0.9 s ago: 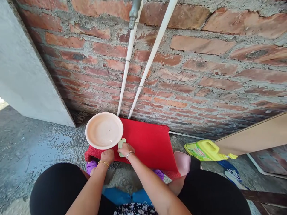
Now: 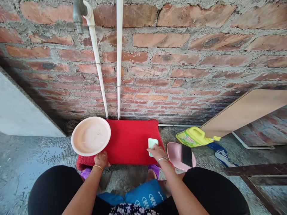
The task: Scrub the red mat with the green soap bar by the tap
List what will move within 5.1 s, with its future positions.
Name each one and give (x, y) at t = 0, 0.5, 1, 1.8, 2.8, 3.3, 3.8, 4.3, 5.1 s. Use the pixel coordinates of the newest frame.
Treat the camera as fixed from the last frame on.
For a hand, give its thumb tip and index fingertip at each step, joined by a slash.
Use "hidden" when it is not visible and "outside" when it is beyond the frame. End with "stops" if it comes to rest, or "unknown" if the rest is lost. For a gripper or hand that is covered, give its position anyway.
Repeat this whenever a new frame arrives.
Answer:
light green soap bar: (153, 146) (127, 144) (160, 143) (151, 142) (138, 136) (149, 136) (126, 133) (129, 131) (133, 128)
right hand: (148, 149)/(152, 149) (126, 150)/(127, 144) (156, 146)/(160, 145) (150, 146)/(152, 144) (138, 143)/(139, 138) (146, 139)/(148, 138) (126, 139)/(127, 135) unknown

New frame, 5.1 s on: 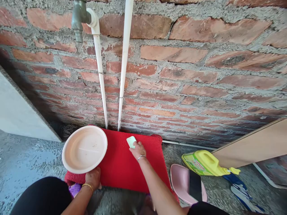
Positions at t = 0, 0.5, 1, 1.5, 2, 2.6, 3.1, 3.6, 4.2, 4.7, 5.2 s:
light green soap bar: (132, 143) (154, 147) (114, 135) (157, 140) (126, 138) (126, 138) (169, 151) (130, 171) (130, 170) (130, 169) (112, 146)
right hand: (131, 149)/(133, 146) (149, 150)/(153, 149) (113, 140)/(114, 137) (154, 143)/(157, 142) (124, 143)/(127, 140) (125, 144)/(126, 140) (165, 153)/(168, 153) (130, 181)/(131, 173) (129, 182)/(130, 173) (132, 180)/(131, 176) (110, 153)/(112, 147)

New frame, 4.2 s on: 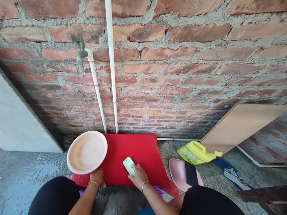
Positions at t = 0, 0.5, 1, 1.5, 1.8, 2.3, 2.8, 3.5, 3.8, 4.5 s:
light green soap bar: (130, 166) (130, 165) (112, 146) (138, 143) (113, 142) (162, 145) (114, 148) (156, 159) (121, 173) (136, 162)
left hand: (101, 189)/(102, 175) (102, 188)/(102, 173) (102, 187)/(101, 172) (102, 186)/(101, 173) (101, 183)/(102, 174) (102, 186)/(102, 175) (101, 187)/(102, 174) (100, 188)/(102, 175) (101, 185)/(102, 173) (109, 182)/(104, 174)
right hand: (130, 176)/(131, 168) (132, 173)/(132, 170) (111, 153)/(112, 148) (134, 145)/(138, 142) (114, 148)/(115, 143) (158, 146)/(161, 145) (113, 156)/(115, 150) (153, 163)/(155, 159) (126, 185)/(123, 173) (135, 171)/(137, 164)

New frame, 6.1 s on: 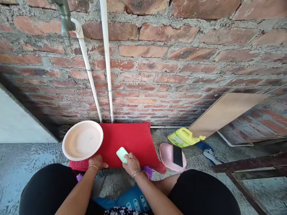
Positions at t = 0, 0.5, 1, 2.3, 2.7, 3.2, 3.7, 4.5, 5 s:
light green soap bar: (123, 155) (137, 156) (151, 155) (113, 144) (114, 139) (108, 138) (136, 136) (121, 144) (134, 143)
left hand: (106, 167)/(100, 159) (106, 167)/(100, 160) (106, 167)/(100, 159) (95, 164)/(94, 161) (98, 165)/(96, 159) (99, 166)/(96, 159) (100, 166)/(96, 159) (99, 166)/(97, 161) (106, 160)/(105, 155)
right hand: (125, 164)/(126, 157) (137, 164)/(139, 160) (144, 158)/(147, 158) (113, 145)/(113, 145) (116, 140)/(114, 140) (110, 139)/(108, 139) (139, 138)/(137, 138) (119, 150)/(121, 146) (132, 147)/(135, 144)

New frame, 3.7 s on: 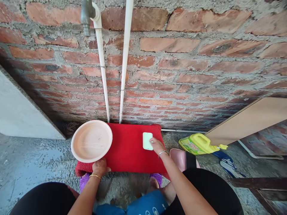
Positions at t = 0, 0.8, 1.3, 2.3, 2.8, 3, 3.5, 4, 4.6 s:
light green soap bar: (148, 141) (131, 148) (145, 148) (132, 139) (147, 138) (167, 141) (127, 134) (143, 131) (140, 130)
left hand: (108, 170)/(104, 163) (108, 171)/(105, 164) (115, 164)/(113, 158) (120, 164)/(115, 148) stops
right hand: (150, 143)/(148, 143) (129, 155)/(131, 150) (143, 152)/(146, 149) (130, 144)/(132, 141) (145, 143)/(147, 139) (165, 145)/(166, 143) (126, 139)/(127, 136) (142, 137)/(143, 134) (138, 134)/(139, 131)

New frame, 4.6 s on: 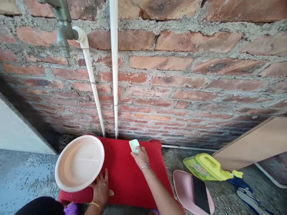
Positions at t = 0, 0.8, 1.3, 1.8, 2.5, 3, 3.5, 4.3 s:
light green soap bar: (135, 147) (154, 147) (161, 161) (171, 181) (175, 179) (175, 179) (135, 183) (102, 172)
left hand: (108, 189)/(106, 169) (106, 188)/(106, 169) (108, 188)/(105, 168) (109, 190)/(105, 169) (102, 199)/(104, 174) (104, 200)/(105, 174) (87, 200)/(88, 192) (83, 197)/(86, 188)
right hand: (132, 152)/(134, 148) (152, 152)/(154, 149) unknown

